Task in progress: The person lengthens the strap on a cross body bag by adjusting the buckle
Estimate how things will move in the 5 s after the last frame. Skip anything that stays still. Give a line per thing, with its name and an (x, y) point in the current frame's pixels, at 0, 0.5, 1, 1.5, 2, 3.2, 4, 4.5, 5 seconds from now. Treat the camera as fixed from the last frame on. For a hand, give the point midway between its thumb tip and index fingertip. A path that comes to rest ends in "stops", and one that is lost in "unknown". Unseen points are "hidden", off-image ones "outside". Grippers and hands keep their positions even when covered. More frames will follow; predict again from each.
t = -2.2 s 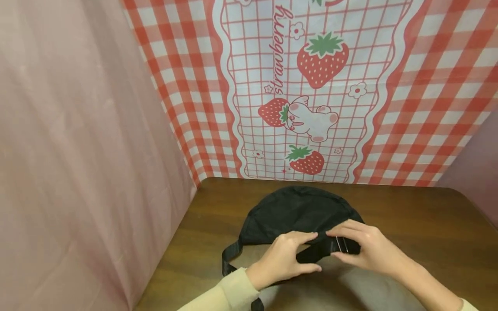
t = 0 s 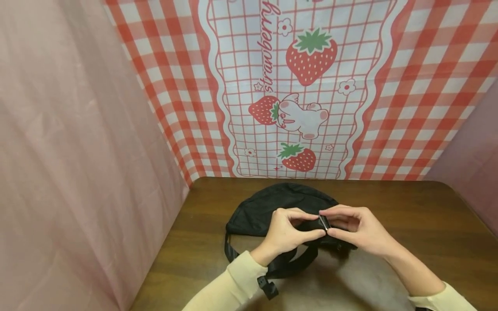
left hand: (325, 223) (329, 223) (329, 217) (330, 217) (330, 217) (321, 209) (319, 209) stops
right hand: (328, 222) (328, 221) (334, 215) (334, 212) (332, 209) (332, 222) (325, 223) (326, 220) (327, 216)

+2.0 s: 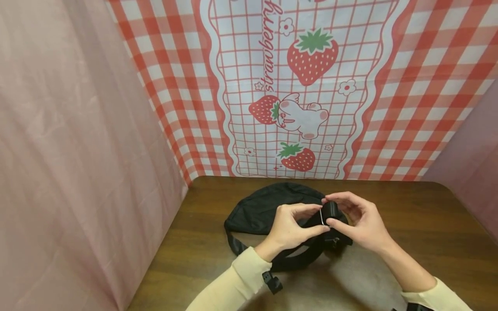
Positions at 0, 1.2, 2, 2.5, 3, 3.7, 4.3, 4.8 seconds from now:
left hand: (330, 216) (321, 209) (319, 208) (315, 206) (316, 207) (325, 215) (321, 210) (323, 210)
right hand: (332, 208) (332, 221) (325, 222) (326, 220) (327, 215) (326, 217) (322, 209) (325, 205)

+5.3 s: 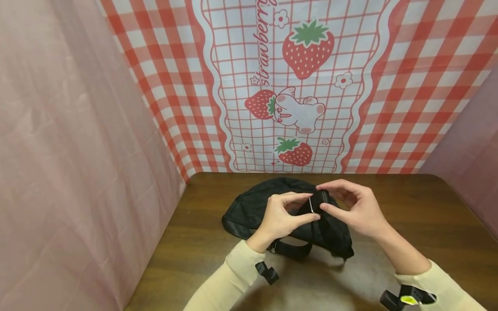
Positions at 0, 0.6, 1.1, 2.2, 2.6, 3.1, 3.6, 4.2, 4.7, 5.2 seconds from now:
left hand: (319, 204) (311, 197) (311, 197) (313, 204) (317, 210) (316, 206) (314, 204) (306, 197) (300, 190) (304, 193)
right hand: (324, 197) (322, 216) (316, 215) (318, 207) (319, 212) (319, 203) (315, 198) (311, 202) (313, 211) (303, 213)

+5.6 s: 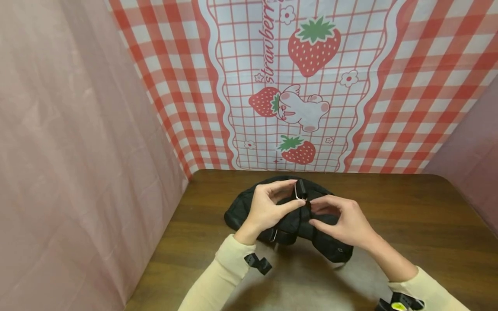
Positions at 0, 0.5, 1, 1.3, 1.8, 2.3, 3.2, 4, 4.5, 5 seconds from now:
left hand: (306, 192) (308, 195) (313, 199) (314, 203) (317, 202) (315, 201) (308, 190) (307, 188) (302, 187) (303, 188)
right hand: (312, 213) (311, 209) (317, 201) (315, 205) (321, 200) (316, 197) (309, 205) (309, 204) (314, 203) (308, 202)

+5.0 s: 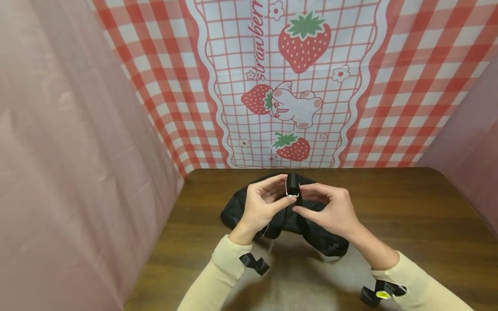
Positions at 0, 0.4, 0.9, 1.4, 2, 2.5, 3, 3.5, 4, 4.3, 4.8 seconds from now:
left hand: (296, 186) (295, 184) (294, 187) (306, 197) (308, 202) (307, 200) (301, 197) (296, 190) stops
right hand: (301, 199) (305, 200) (307, 199) (308, 198) (311, 202) (306, 200) (302, 194) (297, 198) stops

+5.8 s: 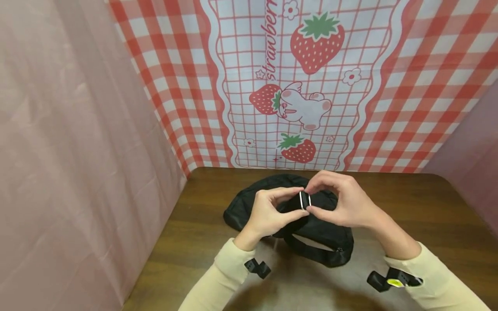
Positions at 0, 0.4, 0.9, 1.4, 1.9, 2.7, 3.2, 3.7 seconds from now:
left hand: (309, 200) (313, 204) (308, 199) (307, 196) (305, 195) (296, 186) (297, 187) (292, 185)
right hand: (311, 201) (317, 204) (309, 198) (309, 193) (309, 189) (303, 202) (308, 204) (313, 203)

